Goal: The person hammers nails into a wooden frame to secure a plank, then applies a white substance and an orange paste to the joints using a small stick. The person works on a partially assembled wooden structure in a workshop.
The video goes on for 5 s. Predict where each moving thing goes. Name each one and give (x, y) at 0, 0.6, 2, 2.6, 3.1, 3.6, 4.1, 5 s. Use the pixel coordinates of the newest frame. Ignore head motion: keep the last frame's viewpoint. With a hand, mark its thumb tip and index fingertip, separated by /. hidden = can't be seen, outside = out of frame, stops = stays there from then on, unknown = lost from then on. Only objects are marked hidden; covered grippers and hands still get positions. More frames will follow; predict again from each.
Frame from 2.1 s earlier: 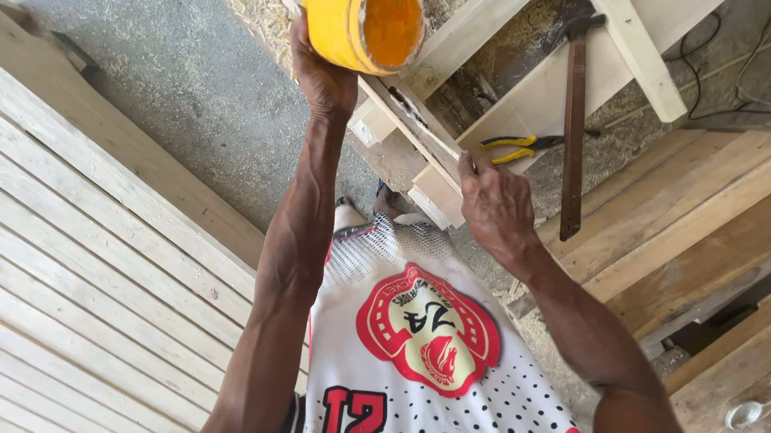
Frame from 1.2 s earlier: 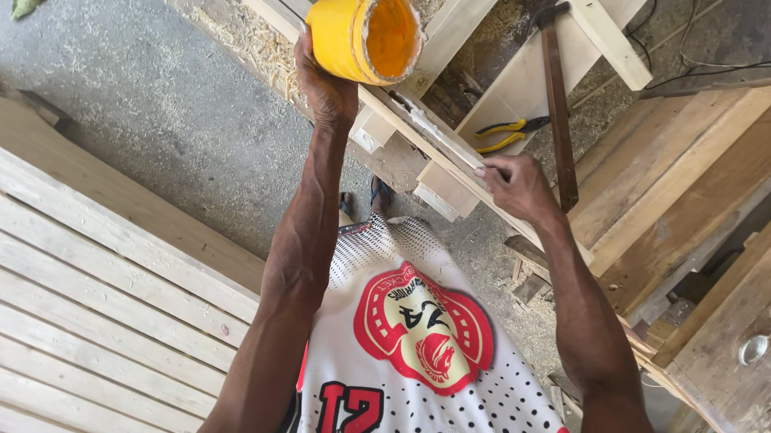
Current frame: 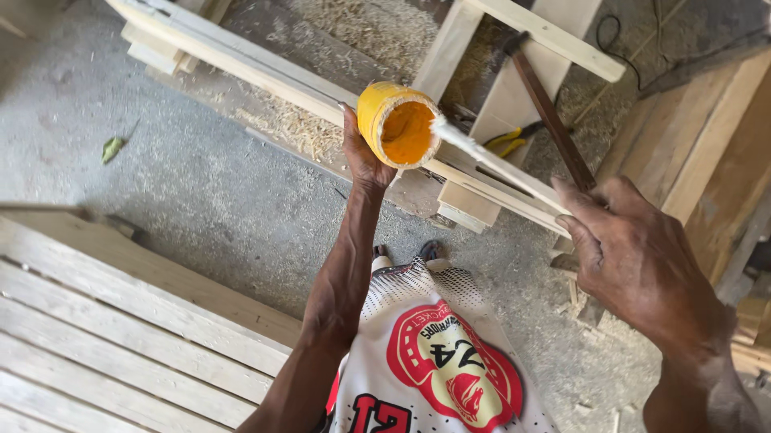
yellow plastic glue jar: (399, 125) (547, 168) (634, 214) (609, 201) (611, 201) (599, 206) (556, 186) (539, 153)
thin wooden glue stick: (500, 167) (592, 216) (659, 286) (651, 289) (685, 299) (610, 272) (579, 272) (662, 284)
left hand: (343, 110)/(377, 89) (504, 121)/(543, 116) (609, 148)/(669, 149) (588, 135)/(643, 139) (593, 135)/(648, 131) (588, 146)/(625, 133) (535, 126)/(549, 134) (508, 114)/(543, 114)
right hand: (579, 235)/(567, 189) (636, 260)/(643, 225) (691, 355)/(702, 360) (655, 359)/(680, 341) (693, 377)/(715, 367) (613, 323)/(631, 287) (576, 305)/(583, 272) (684, 354)/(677, 325)

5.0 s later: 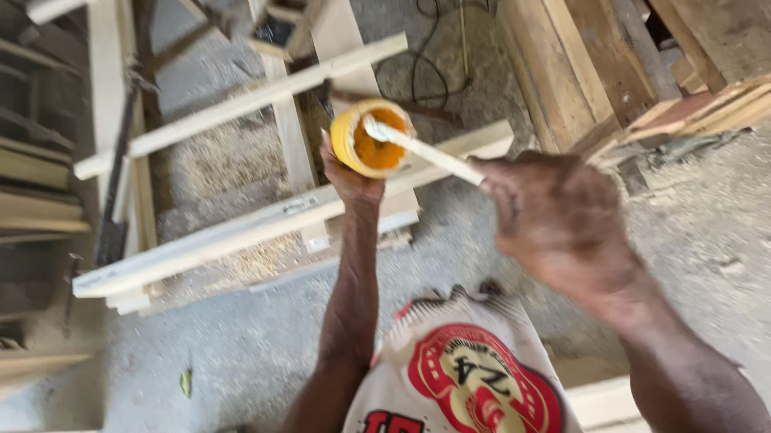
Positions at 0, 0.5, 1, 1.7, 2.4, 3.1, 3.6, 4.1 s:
yellow plastic glue jar: (371, 138) (310, 207) (320, 291) (346, 295) (354, 248) (393, 198) (380, 221) (350, 390)
thin wooden glue stick: (429, 153) (467, 162) (410, 169) (409, 170) (446, 149) hidden hidden (375, 347)
left hand: (323, 138)/(345, 117) (271, 218)/(288, 192) (295, 310)/(298, 282) (317, 321)/(320, 295) (321, 280)/(328, 257) (357, 230)/(356, 211) (346, 266)/(341, 245) outside
right hand: (492, 180)/(476, 165) (525, 164)/(508, 155) (452, 150)/(440, 152) (451, 152)/(437, 150) (488, 116)/(473, 121) (434, 142)/(415, 132) (443, 176)/(423, 166) (383, 318)/(362, 335)

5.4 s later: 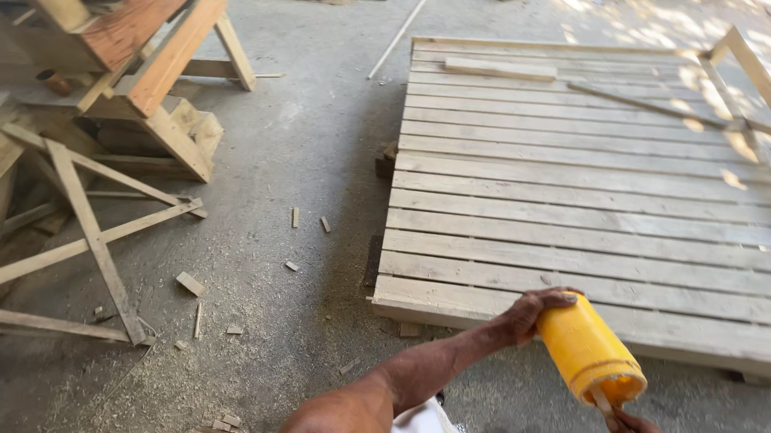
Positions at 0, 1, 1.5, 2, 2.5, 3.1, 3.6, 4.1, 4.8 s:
yellow plastic glue jar: (588, 349) (548, 311) (532, 312) (542, 282) (592, 293) (609, 303) (617, 300) (597, 297) (590, 301)
thin wooden glue stick: (602, 403) (577, 359) (555, 368) (539, 350) (598, 332) (628, 334) (638, 333) (608, 328) (615, 325)
left hand: (571, 299)/(583, 295) (523, 266)/(535, 260) (513, 271)/(521, 269) (526, 245)/(531, 248) (569, 258)/(565, 259) (585, 270)/(578, 271) (593, 266)/(587, 266) (575, 264)/(565, 265) (568, 270)/(556, 271)
right hand: (608, 402)/(611, 390) (596, 365)/(600, 351) (562, 371)/(561, 366) (542, 349)/(541, 352) (610, 338)/(609, 332) (643, 346)/(634, 332) (650, 344)/(642, 329) (621, 339)/(614, 326) (625, 332)/(618, 325)

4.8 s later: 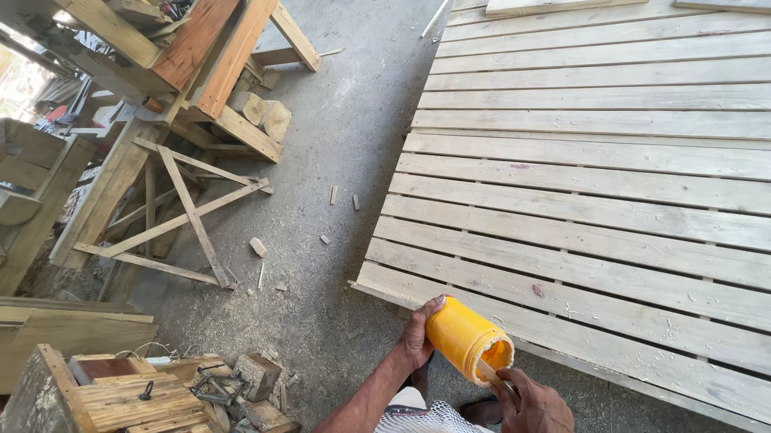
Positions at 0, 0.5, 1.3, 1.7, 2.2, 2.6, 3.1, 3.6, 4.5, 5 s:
yellow plastic glue jar: (469, 340) (481, 340) (478, 340) (472, 336) (467, 335) (445, 332) (419, 330) (404, 325) (415, 318) (417, 314)
thin wooden glue stick: (492, 375) (501, 373) (499, 373) (494, 368) (491, 364) (462, 360) (430, 354) (416, 347) (442, 336) (445, 331)
left hand: (440, 302)/(451, 297) (453, 300)/(464, 296) (447, 300)/(460, 297) (442, 297)/(454, 298) (435, 297)/(449, 297) (412, 300)/(427, 299) (384, 301)/(400, 299) (369, 298)/(386, 293) (379, 290)/(395, 290) (381, 291)/(398, 289)
right hand: (494, 388)/(501, 376) (505, 387)/(512, 370) (504, 384)/(509, 366) (498, 382)/(505, 364) (496, 376)/(501, 364) (466, 371)/(472, 358) (433, 363)/(441, 352) (419, 355)/(423, 343) (446, 342)/(453, 331) (449, 338)/(457, 328)

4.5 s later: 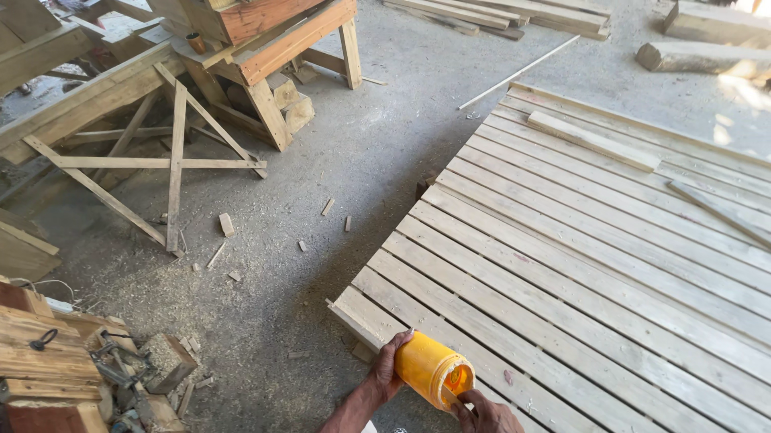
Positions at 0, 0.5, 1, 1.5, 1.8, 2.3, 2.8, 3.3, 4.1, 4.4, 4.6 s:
yellow plastic glue jar: (434, 370) (436, 368) (405, 375) (327, 318) (285, 311) (261, 300) (224, 265) (220, 236) (277, 137) (315, 107) (337, 80)
thin wooden glue stick: (451, 398) (454, 394) (427, 402) (334, 335) (274, 311) (247, 282) (204, 242) (196, 207) (269, 109) (312, 80) (332, 63)
left hand: (409, 331)/(418, 335) (408, 332)/(420, 335) (379, 337)/(389, 339) (302, 290)/(316, 290) (253, 292)/(270, 290) (226, 288)/(241, 281) (194, 256)/(207, 254) (193, 224)/(205, 223) (259, 123)/(270, 127) (303, 93)/(313, 99) (328, 65)/(336, 73)
right hand: (456, 406)/(461, 396) (458, 402)/(465, 394) (428, 404)/(437, 397) (334, 343)/(344, 334) (275, 318)/(283, 311) (252, 287)/(258, 283) (204, 242)/(213, 241) (195, 206)/(205, 208) (270, 109)/(275, 113) (310, 80)/(316, 85) (334, 55)/(339, 60)

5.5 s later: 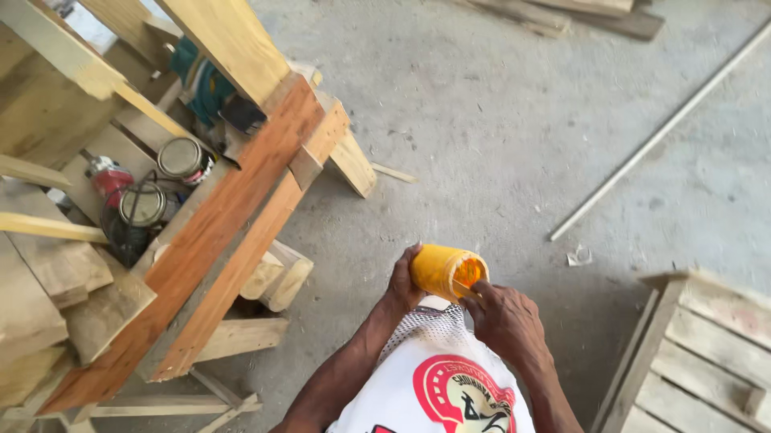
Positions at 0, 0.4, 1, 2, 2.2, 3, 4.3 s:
yellow plastic glue jar: (448, 273) (438, 210) (447, 211) (491, 243) (493, 236) (475, 257) (529, 277)
thin wooden glue stick: (464, 289) (448, 212) (459, 210) (522, 256) (518, 253) (504, 270) (559, 299)
left hand: (416, 243)/(433, 249) (404, 187)/(420, 190) (411, 190)/(427, 192) (459, 212)/(473, 218) (464, 200)/(479, 206) (446, 217)/(462, 224) (501, 237)/(513, 236)
right hand: (464, 304)/(472, 298) (450, 226)/(457, 218) (460, 223)/(468, 212) (524, 266)/(528, 257) (520, 261)/(527, 248) (516, 285)/(519, 274) (578, 320)/(571, 304)

